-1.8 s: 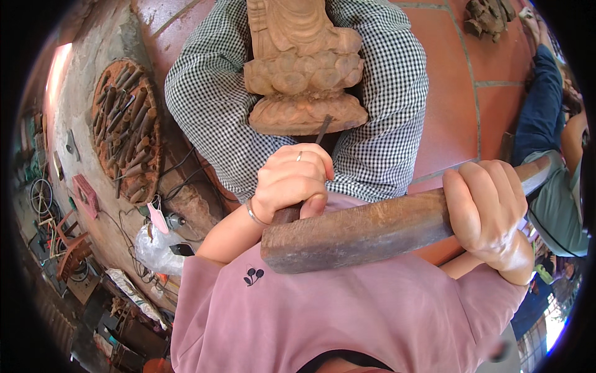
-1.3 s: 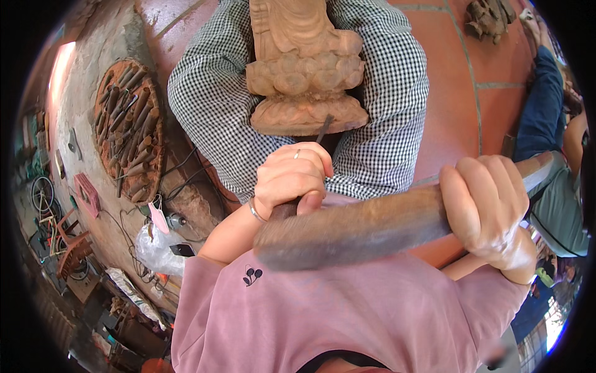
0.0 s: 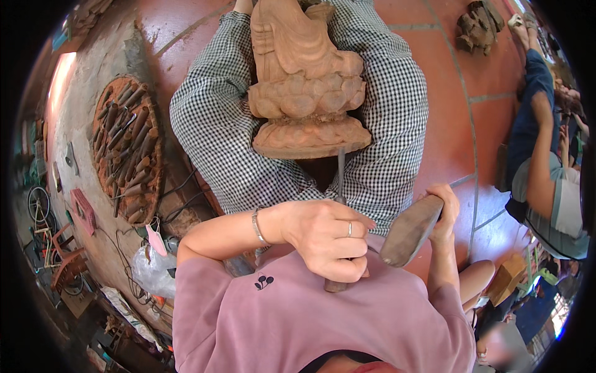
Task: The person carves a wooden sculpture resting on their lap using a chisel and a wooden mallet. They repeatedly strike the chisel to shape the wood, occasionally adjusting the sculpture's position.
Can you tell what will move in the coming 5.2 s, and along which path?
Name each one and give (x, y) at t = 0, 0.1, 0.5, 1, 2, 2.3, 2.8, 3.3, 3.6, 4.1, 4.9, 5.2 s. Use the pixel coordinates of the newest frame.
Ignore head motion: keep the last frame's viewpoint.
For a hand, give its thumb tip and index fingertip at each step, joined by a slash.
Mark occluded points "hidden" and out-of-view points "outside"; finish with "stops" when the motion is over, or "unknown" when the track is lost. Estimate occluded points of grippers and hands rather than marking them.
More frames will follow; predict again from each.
wooden-handled metal chisel: (341, 191) (333, 180) (332, 163) (340, 161) (353, 173) (348, 172) (346, 163) (344, 164) (345, 162) (346, 165) stops
long wooden mallet: (413, 228) (421, 228) (447, 271) (426, 258) (430, 272) (450, 263) (439, 267) (428, 264) (419, 254) (455, 264) (426, 249) (431, 253)
left hand: (369, 261)/(344, 251) (365, 251)/(333, 242) (360, 232)/(340, 225) (379, 225)/(351, 220) (369, 244)/(351, 233) (374, 243)/(355, 233) (379, 236)/(360, 220) (380, 220)/(352, 222) (378, 223)/(354, 221) (386, 234)/(364, 224) (381, 221)/(364, 218) (385, 220)/(370, 217)
right hand: (409, 205)/(430, 188) (408, 207)/(430, 190) (428, 207)/(444, 206) (458, 204)/(464, 209) (446, 202)/(453, 210) (447, 200)/(457, 203) (448, 196)/(457, 206) (449, 199)/(457, 211) (448, 193)/(454, 199) (448, 198)/(462, 200) (452, 191)/(461, 203) (450, 188)/(459, 198)

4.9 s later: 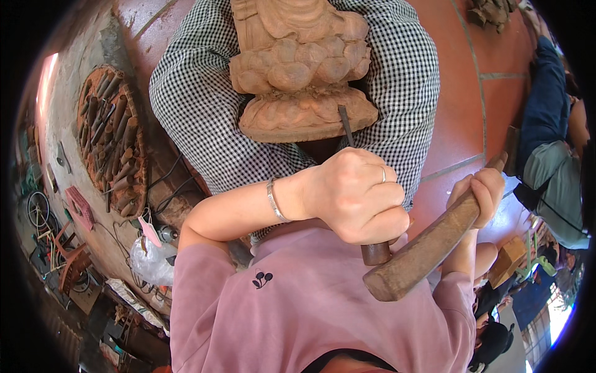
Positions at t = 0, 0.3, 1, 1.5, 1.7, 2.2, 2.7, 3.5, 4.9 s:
wooden-handled metal chisel: (351, 142) (353, 143) (376, 165) (361, 146) (364, 147) (364, 144) (361, 136) (363, 135) (358, 133)
long wooden mallet: (436, 241) (440, 245) (478, 228) (476, 243) (476, 241) (481, 235) (456, 223) (455, 222) (465, 226)
left hand: (389, 214)/(370, 211) (394, 212)/(378, 210) (420, 222)/(403, 224) (428, 209)/(401, 213) (435, 204)/(407, 210) (438, 201)/(412, 206) (437, 185)/(411, 193) (440, 182)/(415, 190) (426, 184)/(407, 187)
right hand: (465, 177)/(475, 193) (462, 172)/(474, 187) (451, 168)/(468, 167) (458, 174)/(478, 185) (460, 173)/(481, 184) (457, 170)/(477, 175) (453, 165)/(467, 169) (449, 167)/(467, 164) (456, 167)/(475, 171)

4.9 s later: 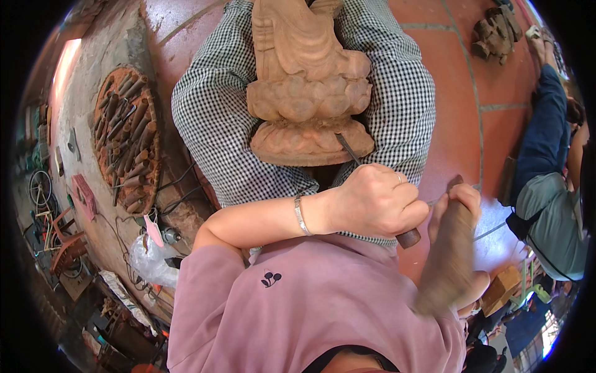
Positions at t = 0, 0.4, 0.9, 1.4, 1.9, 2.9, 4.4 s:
wooden-handled metal chisel: (357, 160) (357, 157) (359, 162) (358, 153) (359, 154) (355, 147) (354, 150)
long wooden mallet: (450, 250) (458, 253) (472, 250) (489, 252) (461, 244) (488, 245) (486, 250)
left hand: (414, 209)/(395, 210) (415, 205)/(396, 204) (412, 218)/(396, 214) (423, 203)/(409, 200) (425, 199)/(405, 200) (420, 198)/(411, 189) (428, 202)/(398, 200)
right hand: (446, 195)/(462, 200) (440, 193)/(459, 197) (443, 192)/(462, 193) (453, 193)/(476, 197) (457, 181)/(472, 184) (454, 178)/(465, 175) (455, 190)/(472, 192)

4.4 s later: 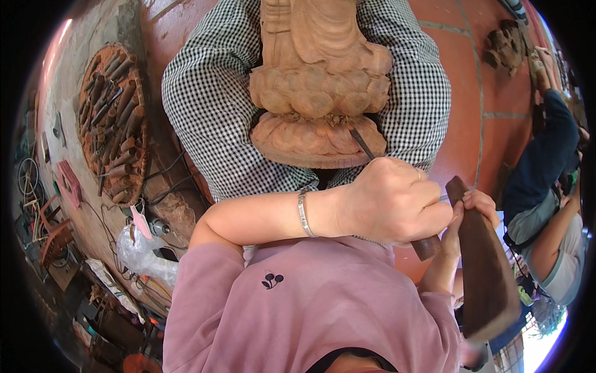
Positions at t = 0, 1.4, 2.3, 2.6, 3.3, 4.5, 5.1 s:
wooden-handled metal chisel: (370, 155) (372, 143) (373, 147) (432, 203) (362, 190) (285, 142) (265, 152)
long wooden mallet: (484, 261) (483, 236) (513, 241) (488, 252) (403, 146) (411, 147) (378, 130)
left hand: (440, 216)/(413, 213) (446, 191)/(431, 189) (431, 200)/(436, 192) (433, 188)/(429, 185) (380, 180)/(377, 162) (285, 155)/(280, 136) (280, 173)/(263, 135)
right hand: (460, 199)/(477, 204) (463, 192)/(478, 190) (464, 197)/(493, 189) (454, 191)/(471, 186) (399, 162)/(419, 145) (405, 154)/(423, 147) (372, 145)/(397, 133)

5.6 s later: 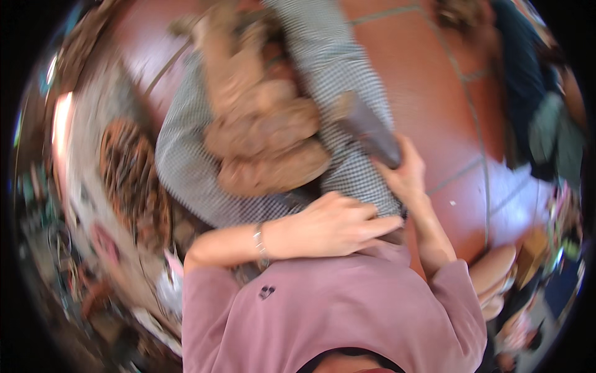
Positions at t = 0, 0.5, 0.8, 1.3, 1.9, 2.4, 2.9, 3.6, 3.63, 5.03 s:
wooden-handled metal chisel: (393, 235) (324, 198) (325, 201) (251, 211) (235, 210) hidden hidden (261, 214) (261, 214) (284, 212)
long wooden mallet: (374, 136) (422, 157) (417, 157) (425, 154) (308, 131) (207, 261) (214, 272) (329, 312) (330, 286) (403, 253)
left hand: (372, 240)/(390, 219) (386, 246)/(392, 225) (381, 243)/(382, 234) (239, 268)/(246, 260) (204, 234)/(221, 233) (210, 234)/(223, 236) (232, 235)/(246, 241) (259, 237)/(267, 245) (261, 238)/(268, 246) (334, 258)/(313, 250)
right hand: (374, 160)/(389, 136) (409, 181)/(412, 163) (407, 179)/(409, 162) (408, 174)/(413, 150) (380, 149)/(334, 102) (272, 164)/(188, 172) (276, 229)/(204, 231) (388, 226)/(331, 274) (395, 225)/(334, 272) (426, 184)/(402, 225)

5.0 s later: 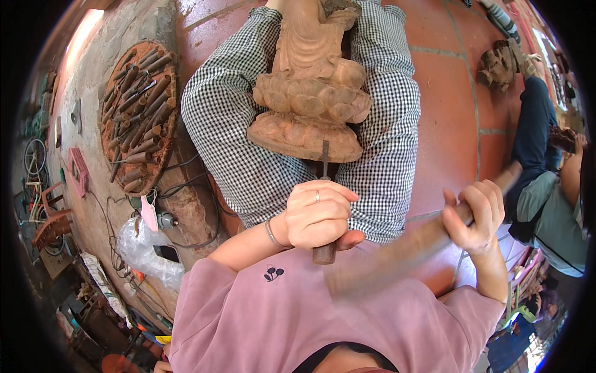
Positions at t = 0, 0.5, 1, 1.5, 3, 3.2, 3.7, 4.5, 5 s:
wooden-handled metal chisel: (325, 174) (331, 178) (329, 164) (330, 166) (332, 163) (345, 169) (331, 157) (332, 151) (332, 150)
long wooden mallet: (419, 244) (435, 266) (418, 246) (423, 245) (436, 262) (427, 248) (461, 263) (430, 240) (428, 222)
left hand: (362, 233)/(340, 221) (366, 243)/(344, 235) (369, 214)/(347, 218) (372, 215)/(349, 219) (378, 210)/(354, 212) (389, 226)/(359, 225) (381, 198)/(358, 208) (381, 193)/(358, 202) (380, 191)/(356, 201)
right hand: (447, 193)/(433, 214) (449, 204)/(463, 199) (446, 198)/(456, 194) (453, 194)/(458, 199) (444, 194)/(453, 184) (448, 189)/(459, 183) (454, 190)/(467, 199) (453, 186)/(466, 182) (458, 177)/(465, 180)

